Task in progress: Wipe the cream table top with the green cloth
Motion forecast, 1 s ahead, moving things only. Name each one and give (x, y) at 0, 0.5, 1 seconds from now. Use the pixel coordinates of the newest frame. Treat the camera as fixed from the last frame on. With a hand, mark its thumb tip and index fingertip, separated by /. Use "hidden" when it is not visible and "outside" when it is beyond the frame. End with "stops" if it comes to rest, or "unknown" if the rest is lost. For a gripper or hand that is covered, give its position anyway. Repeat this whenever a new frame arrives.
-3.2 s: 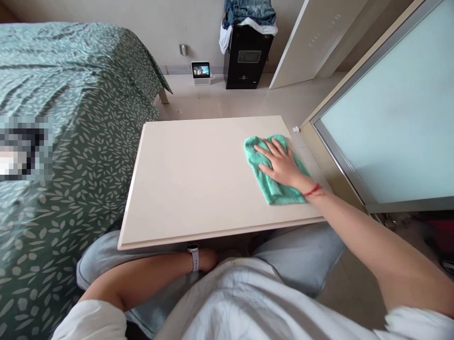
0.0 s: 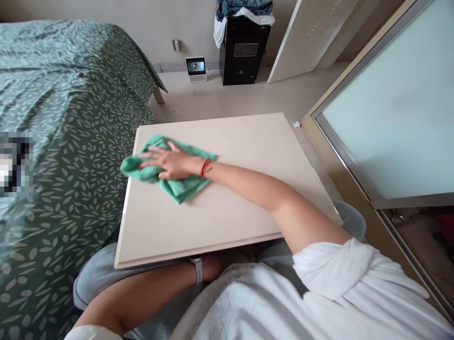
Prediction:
green cloth: (170, 169) (189, 154) (207, 217)
right hand: (163, 174)/(140, 168) (178, 159)/(161, 146) (206, 229)/(179, 239)

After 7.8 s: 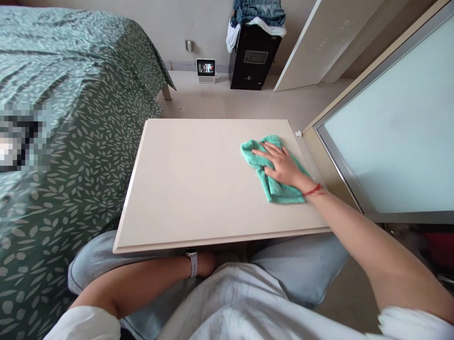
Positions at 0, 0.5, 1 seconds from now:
green cloth: (275, 170) (266, 135) (299, 214)
right hand: (263, 167)/(249, 151) (251, 130)/(252, 115) (285, 215)/(274, 188)

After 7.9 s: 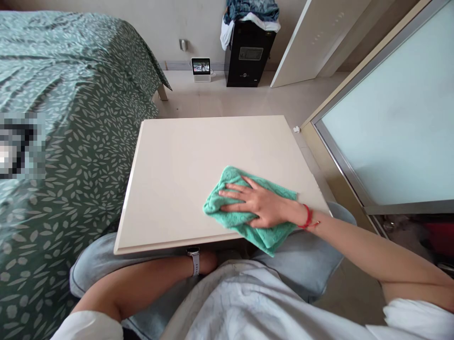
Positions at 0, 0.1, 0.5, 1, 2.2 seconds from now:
green cloth: (252, 209) (250, 196) (242, 131) (245, 173) (258, 133)
right hand: (244, 221)/(218, 210) (241, 203)/(217, 190) (231, 127)/(226, 114) (231, 177)/(216, 160) (247, 130)/(243, 115)

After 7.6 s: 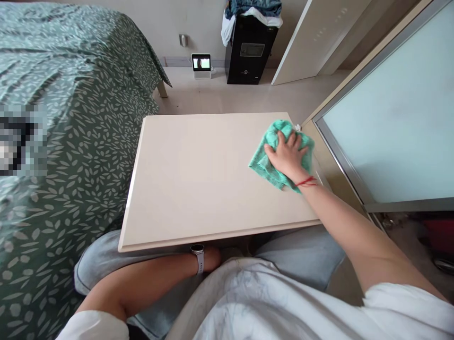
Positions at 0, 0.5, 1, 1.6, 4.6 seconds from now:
green cloth: (282, 157) (157, 157) (167, 183) (298, 169) (278, 124)
right hand: (265, 145)/(276, 133) (133, 164)/(138, 139) (159, 188)/(135, 178) (293, 159)/(297, 144) (273, 115)/(279, 109)

